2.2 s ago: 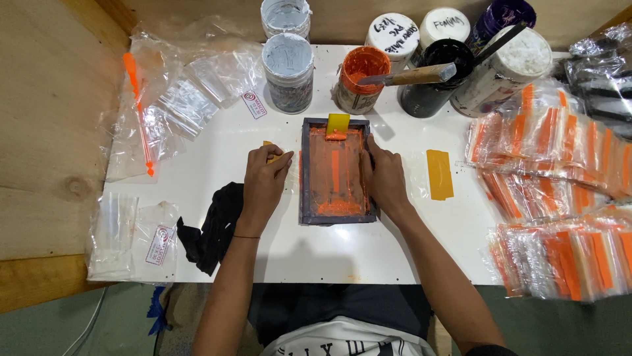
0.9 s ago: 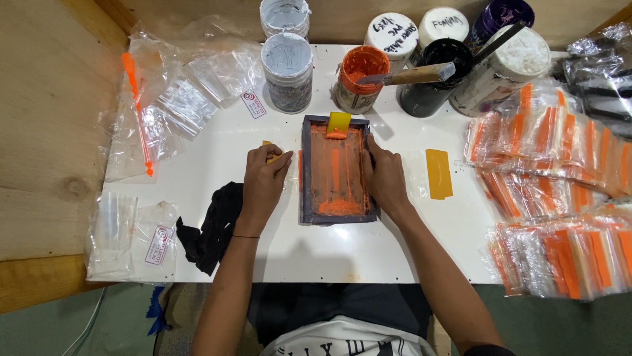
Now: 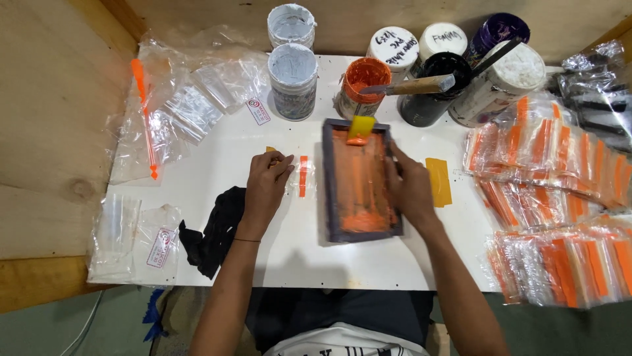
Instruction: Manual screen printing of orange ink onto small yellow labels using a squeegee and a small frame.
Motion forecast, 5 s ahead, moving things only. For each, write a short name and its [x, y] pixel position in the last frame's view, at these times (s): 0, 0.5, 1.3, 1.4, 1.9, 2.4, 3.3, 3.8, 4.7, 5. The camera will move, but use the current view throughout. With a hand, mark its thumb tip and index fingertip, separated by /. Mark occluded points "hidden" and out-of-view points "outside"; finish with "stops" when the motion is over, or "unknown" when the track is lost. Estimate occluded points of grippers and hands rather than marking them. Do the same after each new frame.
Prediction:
dark screen printing frame: [361, 181] [387, 178] [378, 179] [379, 179] [398, 173] [376, 180] [374, 179] [373, 178] [376, 181] [378, 181]
small yellow squeegee: [360, 130] [360, 130] [360, 130] [360, 130] [360, 130] [360, 130] [360, 130] [360, 130] [360, 130] [408, 140]
left hand: [291, 167]/[293, 157] [292, 167]/[292, 157] [292, 167]/[292, 159] [290, 168]/[292, 159] [292, 166]/[292, 159] [291, 166]/[293, 159] [292, 166]/[293, 158] [293, 166]/[294, 158] [370, 225]/[377, 222] [368, 233]/[373, 228]
right hand: [386, 161]/[391, 142] [416, 162]/[421, 145] [408, 164]/[413, 149] [409, 164]/[414, 150] [427, 159]/[432, 145] [404, 161]/[409, 146] [400, 162]/[406, 148] [400, 161]/[407, 146] [407, 160]/[408, 146] [386, 138]/[383, 126]

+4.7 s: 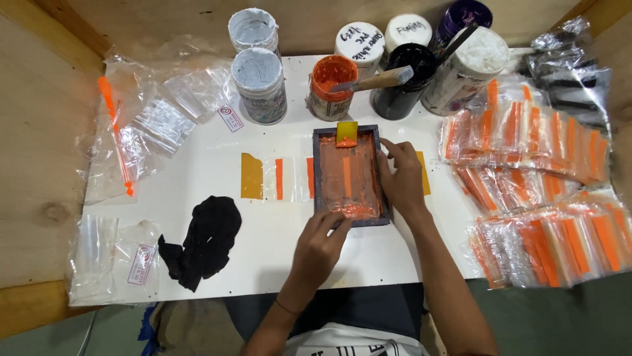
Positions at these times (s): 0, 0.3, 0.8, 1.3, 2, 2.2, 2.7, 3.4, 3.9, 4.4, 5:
small yellow squeegee: [347, 133] [352, 135] [344, 140] [342, 154] [344, 176] [344, 178] [345, 189] [347, 210] [353, 219] [348, 161] [345, 186]
right hand: [381, 153]/[381, 139] [358, 132]/[354, 121] [351, 126]/[345, 127] [352, 136]/[343, 136] [352, 169]/[350, 161] [350, 177]/[349, 171] [350, 185]/[347, 180] [362, 208]/[353, 205] [368, 199]/[359, 198] [355, 145]/[351, 144] [353, 178]/[346, 176]

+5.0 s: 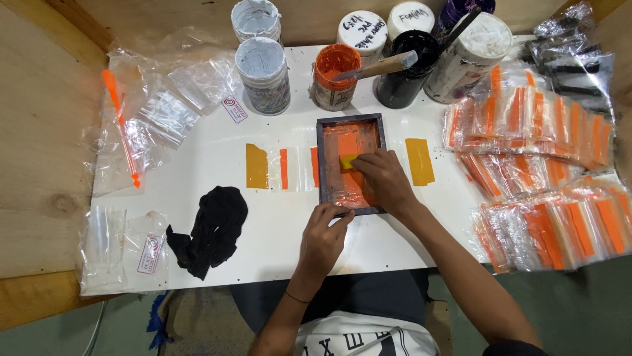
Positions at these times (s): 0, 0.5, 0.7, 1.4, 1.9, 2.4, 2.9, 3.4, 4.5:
small yellow squeegee: [350, 161] [355, 190] [357, 197] [359, 143] [365, 173] [362, 190] [338, 147] [342, 176] [340, 169]
right hand: [355, 167]/[348, 164] [366, 200]/[356, 195] [370, 200]/[360, 198] [369, 141]/[362, 139] [369, 181]/[367, 176] [375, 192]/[367, 187] [346, 146]/[341, 146] [350, 184]/[341, 183] [346, 176]/[340, 175]

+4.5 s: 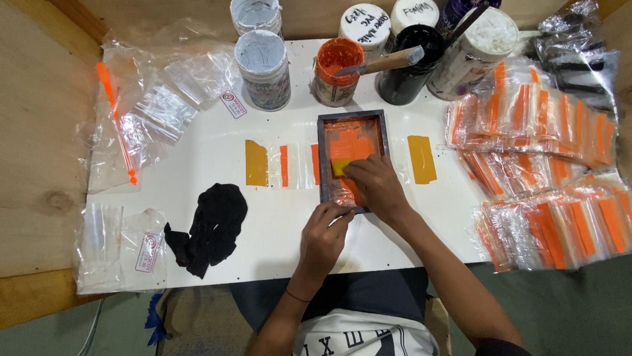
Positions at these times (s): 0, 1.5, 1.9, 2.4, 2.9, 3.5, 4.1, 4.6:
small yellow squeegee: [342, 167] [352, 134] [349, 142] [348, 135] [338, 169] [342, 176] [345, 186] [352, 148]
right hand: [348, 175]/[342, 173] [363, 134]/[354, 136] [363, 142]/[354, 144] [359, 132]/[352, 132] [349, 170]/[341, 169] [354, 174]/[346, 175] [353, 196]/[343, 193] [362, 145]/[356, 147]

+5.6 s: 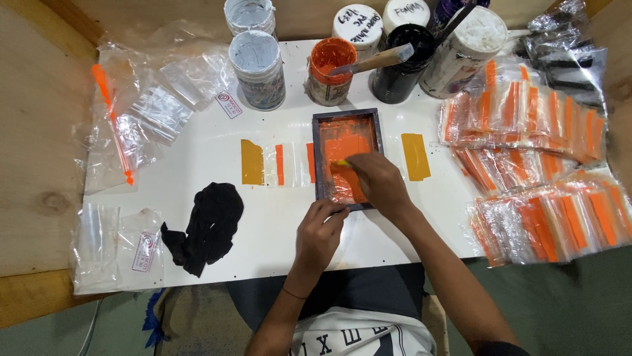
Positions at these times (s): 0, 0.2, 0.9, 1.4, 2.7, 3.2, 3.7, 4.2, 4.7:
small yellow squeegee: [340, 164] [333, 163] [347, 145] [344, 188] [361, 141] [362, 173] [362, 190] [334, 129] [331, 144]
right hand: [353, 164]/[344, 162] [340, 168]/[331, 167] [359, 148]/[354, 142] [356, 197]/[347, 192] [366, 140]/[364, 140] [368, 181]/[364, 173] [373, 192]/[367, 188] [330, 132]/[329, 133] [335, 143]/[334, 142]

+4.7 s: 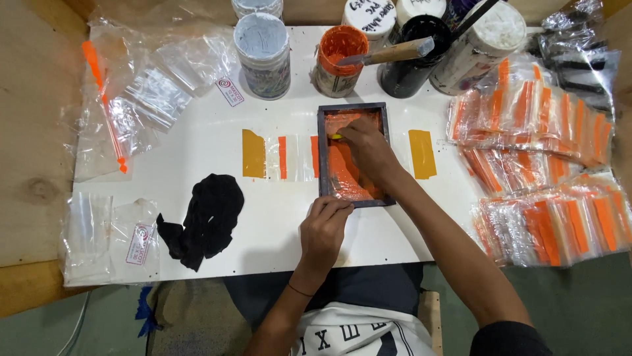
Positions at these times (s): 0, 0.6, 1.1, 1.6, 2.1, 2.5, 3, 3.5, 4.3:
small yellow squeegee: [337, 137] [340, 183] [360, 168] [353, 114] [351, 138] [352, 159] [356, 184] [358, 156] [352, 126]
right hand: [341, 137]/[339, 136] [351, 186]/[341, 188] [368, 173]/[360, 165] [357, 118]/[351, 114] [356, 136]/[353, 136] [361, 160]/[354, 158] [365, 187]/[357, 183] [368, 156]/[359, 148] [362, 127]/[354, 122]

